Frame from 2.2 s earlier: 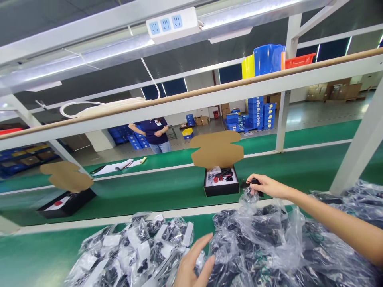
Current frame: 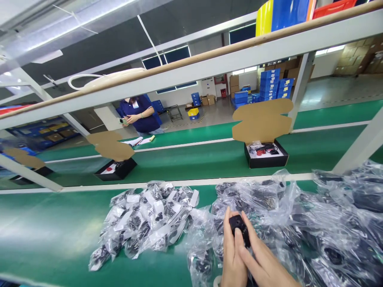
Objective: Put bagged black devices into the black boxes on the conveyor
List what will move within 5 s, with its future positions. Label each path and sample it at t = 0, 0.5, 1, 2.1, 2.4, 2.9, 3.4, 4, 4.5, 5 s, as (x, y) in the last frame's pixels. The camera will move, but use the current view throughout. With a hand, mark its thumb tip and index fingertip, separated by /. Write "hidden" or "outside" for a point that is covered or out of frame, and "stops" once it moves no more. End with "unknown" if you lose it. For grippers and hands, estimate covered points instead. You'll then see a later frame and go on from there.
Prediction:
black power adapter with cable: (239, 229) (227, 222) (232, 229) (246, 225) (246, 240) (250, 248) (240, 245) (238, 237) (243, 252) (241, 261)
clear plastic bag: (200, 230) (200, 230) (200, 230) (217, 222) (224, 241) (240, 239) (233, 241) (232, 243) (233, 250) (239, 254)
left hand: (234, 228)/(227, 211) (225, 221)/(220, 211) (218, 229)/(213, 211) (208, 220)/(212, 225) (217, 230)/(226, 231) (233, 264)/(241, 268) (223, 260)/(228, 261) (220, 271)/(226, 272) (233, 256)/(219, 214) (256, 284)/(246, 249)
right hand: (241, 241)/(243, 215) (252, 253)/(240, 228) (251, 246)/(250, 225) (241, 219)/(231, 202) (241, 236)/(223, 222) (239, 252)/(233, 242) (241, 243)/(233, 220) (237, 240)/(235, 219) (237, 234)/(251, 241) (222, 229)/(237, 229)

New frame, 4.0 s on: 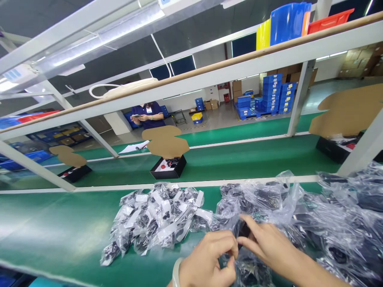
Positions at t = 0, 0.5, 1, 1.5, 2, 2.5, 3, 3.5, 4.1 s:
black power adapter with cable: (243, 234) (248, 244) (246, 254) (180, 221) (179, 161) (192, 162) (199, 162) (205, 160) hidden
clear plastic bag: (237, 238) (238, 241) (243, 248) (185, 219) (179, 164) (192, 163) (199, 162) (205, 159) hidden
small accessory bag with white label: hidden hidden hidden hidden (196, 202) (205, 195) (212, 173) (213, 150) (217, 152)
left hand: (227, 262)/(232, 261) (238, 247)/(225, 209) (261, 277)/(251, 246) (182, 215)/(182, 212) (181, 161)/(178, 160) (194, 162)/(191, 161) (198, 162)/(197, 163) (209, 163)/(207, 161) (225, 169)/(217, 161)
right hand: (241, 236)/(239, 217) (242, 227)/(255, 235) (227, 223)/(242, 223) (209, 223)/(200, 223) (200, 198)/(194, 196) (207, 193)/(204, 195) (217, 171)/(215, 172) (217, 149)/(218, 150) (220, 153)/(221, 153)

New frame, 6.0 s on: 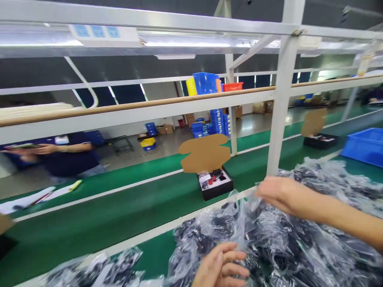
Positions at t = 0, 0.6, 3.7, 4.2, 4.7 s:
bagged black power adapter: (251, 214) outside (23, 236) (60, 231) (68, 234)
right hand: (261, 198)/(257, 205) outside unknown

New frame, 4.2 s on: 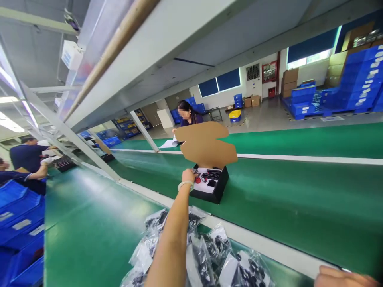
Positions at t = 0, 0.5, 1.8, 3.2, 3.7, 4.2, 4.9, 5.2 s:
bagged black power adapter: (195, 173) (200, 181) (200, 181) hidden hidden hidden hidden hidden
small accessory bag with white label: hidden (274, 238) (346, 188) hidden hidden hidden hidden hidden
left hand: (197, 175)/(194, 175) (206, 183)/(206, 181) (224, 166)/(223, 165) unknown

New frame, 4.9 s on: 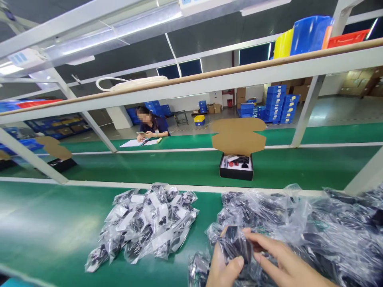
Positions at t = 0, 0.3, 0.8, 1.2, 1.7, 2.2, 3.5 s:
bagged black power adapter: (236, 246) (216, 247) (210, 249) (214, 253) (213, 255) (209, 259) (207, 252)
left hand: (237, 260)/(239, 231) (216, 250)/(214, 226) (213, 254)/(205, 228) (213, 268)/(207, 234) (209, 268)/(208, 240) (206, 259)/(210, 247) (199, 245)/(199, 239)
right hand: (255, 255)/(242, 235) (236, 262)/(229, 235) (220, 258)/(216, 233) (224, 265)/(217, 235) (218, 265)/(215, 235) (219, 263)/(217, 235) (215, 254)/(216, 241)

